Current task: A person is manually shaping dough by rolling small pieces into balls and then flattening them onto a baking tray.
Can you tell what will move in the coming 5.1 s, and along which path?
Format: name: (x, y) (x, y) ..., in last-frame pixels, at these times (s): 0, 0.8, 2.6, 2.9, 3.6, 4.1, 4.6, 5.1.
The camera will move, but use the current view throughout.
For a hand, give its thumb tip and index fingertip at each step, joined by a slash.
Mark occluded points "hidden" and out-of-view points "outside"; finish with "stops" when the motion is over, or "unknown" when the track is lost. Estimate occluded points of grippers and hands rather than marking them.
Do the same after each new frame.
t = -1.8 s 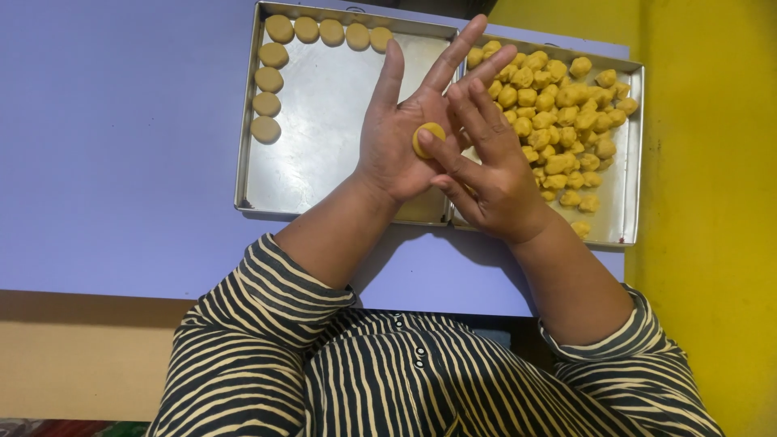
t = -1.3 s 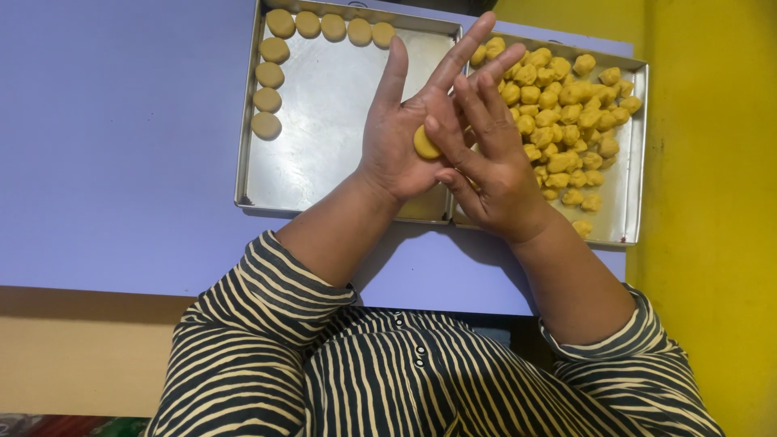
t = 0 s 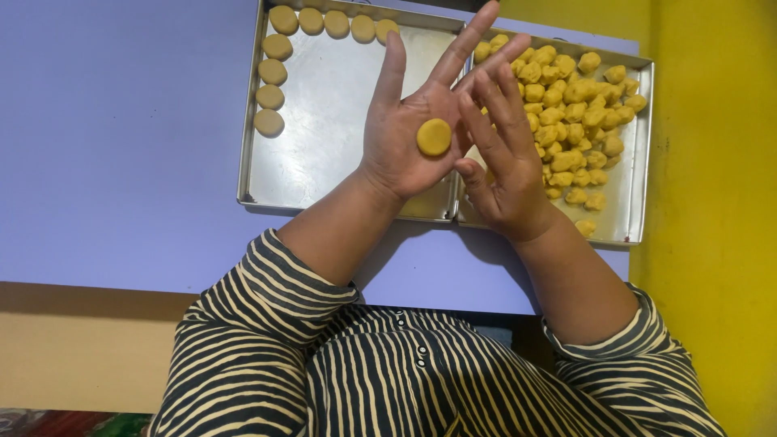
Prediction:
yellow dough piece: (433, 137) (464, 133) hidden (411, 38) stops
left hand: (389, 39)/(491, 10) (451, 65)/(479, 50) unknown
right hand: (459, 163)/(462, 103) (470, 140)/(485, 108) (522, 117)/(573, 72) (524, 119)/(573, 74) (642, 74)/(687, 31) (599, 85)/(592, 53) (597, 92)/(597, 71) (559, 88)/(575, 54)

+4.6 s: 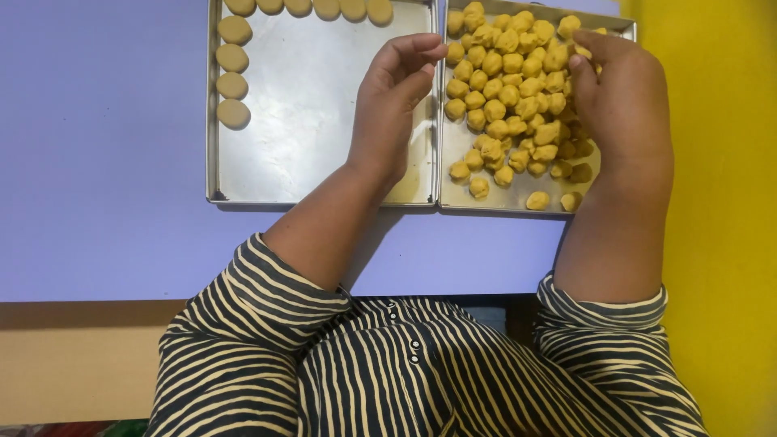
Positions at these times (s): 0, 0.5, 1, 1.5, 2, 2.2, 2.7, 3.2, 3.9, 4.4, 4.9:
yellow dough piece: hidden hidden hidden hidden hidden hidden hidden hidden (386, 121) (397, 116) (409, 111)
left hand: (428, 76)/(437, 46) (418, 46)/(428, 31) (333, 26)/outside (311, 18)/outside (353, 28)/outside (323, 22)/outside (324, 20)/outside (362, 31)/(432, 4) (321, 16)/outside (367, 30)/(444, 8) (358, 31)/(450, 2)
right hand: (580, 57)/(579, 35) (540, 55)/(554, 16) (404, 155)/(393, 106) (398, 184)/(382, 140) (388, 192)/(371, 139) (410, 150)/(402, 107) (399, 194)/(381, 151) (392, 197)/(375, 136) (404, 184)/(389, 142) (396, 197)/(379, 141) (414, 151)/(414, 84)

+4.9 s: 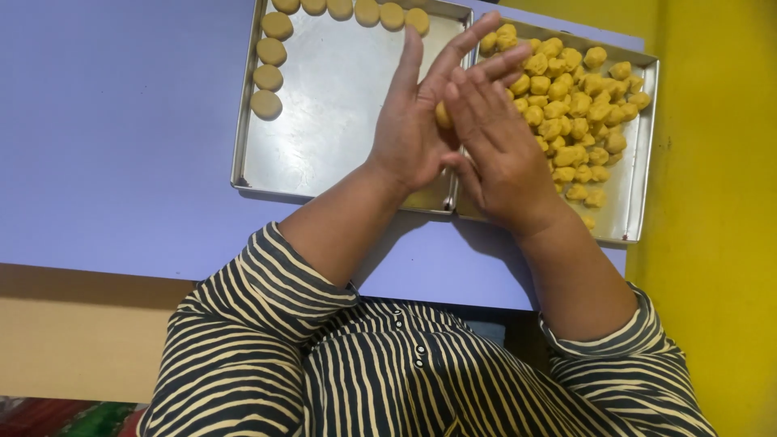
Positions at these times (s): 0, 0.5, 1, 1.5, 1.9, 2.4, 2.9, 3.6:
yellow dough piece: (443, 115) (436, 116) (427, 123) (434, 119) (433, 122) (432, 126) stops
left hand: (406, 34)/(496, 16) (373, 22)/(459, 0) (397, 32)/(478, 11) (382, 27)/(469, 7) (385, 28)/(479, 2) (384, 22)/outside (383, 23)/(489, 2) (395, 35)/(493, 13)
right hand: (442, 155)/(451, 91) (443, 162)/(443, 115) (421, 200)/(408, 150) (460, 159)/(448, 108) (441, 161)/(425, 119) (451, 159)/(440, 116) (466, 155)/(453, 105) (451, 162)/(439, 116)

